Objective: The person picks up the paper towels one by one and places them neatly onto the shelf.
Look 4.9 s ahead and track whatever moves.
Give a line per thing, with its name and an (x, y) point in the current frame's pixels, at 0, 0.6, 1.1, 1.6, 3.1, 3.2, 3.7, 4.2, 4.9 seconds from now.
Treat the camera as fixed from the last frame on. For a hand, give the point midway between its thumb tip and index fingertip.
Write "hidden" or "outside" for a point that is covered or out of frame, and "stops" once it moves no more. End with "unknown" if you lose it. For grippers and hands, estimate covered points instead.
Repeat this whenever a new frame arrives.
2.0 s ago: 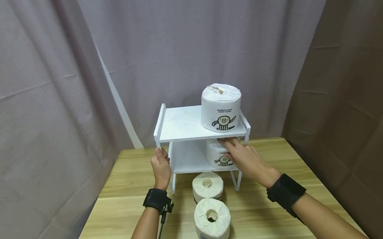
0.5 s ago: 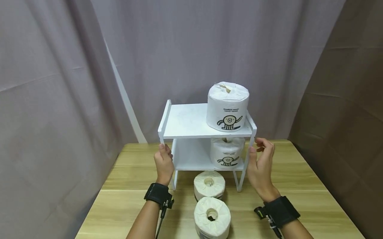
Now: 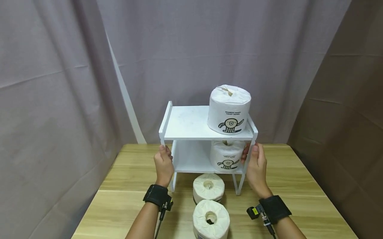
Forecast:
left hand: (172, 152) (172, 152) (172, 152) (173, 149) (182, 160) (184, 162) (194, 172) (202, 184) (211, 192)

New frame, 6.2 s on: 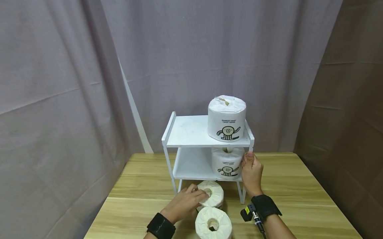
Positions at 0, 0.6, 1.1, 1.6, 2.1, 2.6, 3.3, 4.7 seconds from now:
cream wrapped paper roll with colorful print: (209, 196) (199, 196) (195, 197) (190, 200) (187, 200) (185, 192) (187, 184) (188, 164)
left hand: (211, 201) (204, 196) (201, 197) (196, 202) (192, 202) (192, 196) (194, 188) (196, 162)

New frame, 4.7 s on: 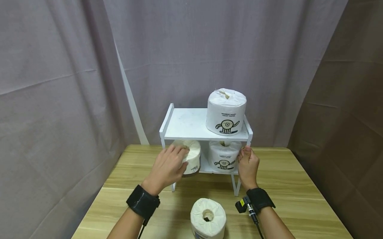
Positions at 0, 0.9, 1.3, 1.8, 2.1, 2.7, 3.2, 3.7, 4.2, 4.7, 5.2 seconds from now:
left hand: (194, 156) (197, 151) (201, 152) (203, 149) (203, 148) (204, 149) (200, 149) (198, 147) (199, 143) (198, 147) (197, 148)

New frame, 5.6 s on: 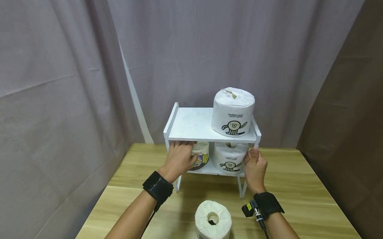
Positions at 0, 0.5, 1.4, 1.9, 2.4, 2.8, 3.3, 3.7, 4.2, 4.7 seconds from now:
left hand: (204, 148) (210, 143) (209, 141) (209, 142) (208, 142) (207, 147) (207, 150) (207, 156) (205, 165) (214, 188)

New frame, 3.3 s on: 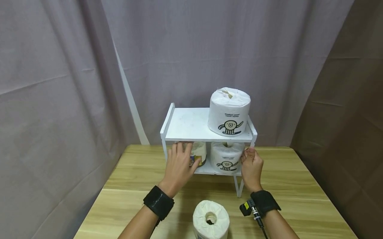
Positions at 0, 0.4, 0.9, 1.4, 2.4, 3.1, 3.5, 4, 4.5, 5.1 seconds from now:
cream wrapped paper roll with colorful print: (211, 222) (211, 222) (211, 222) (211, 222) (212, 218) (212, 218) (212, 218) (211, 218) (209, 217) (205, 215)
left hand: (204, 150) (204, 155) (203, 165) (212, 187) (222, 220) (219, 217) stops

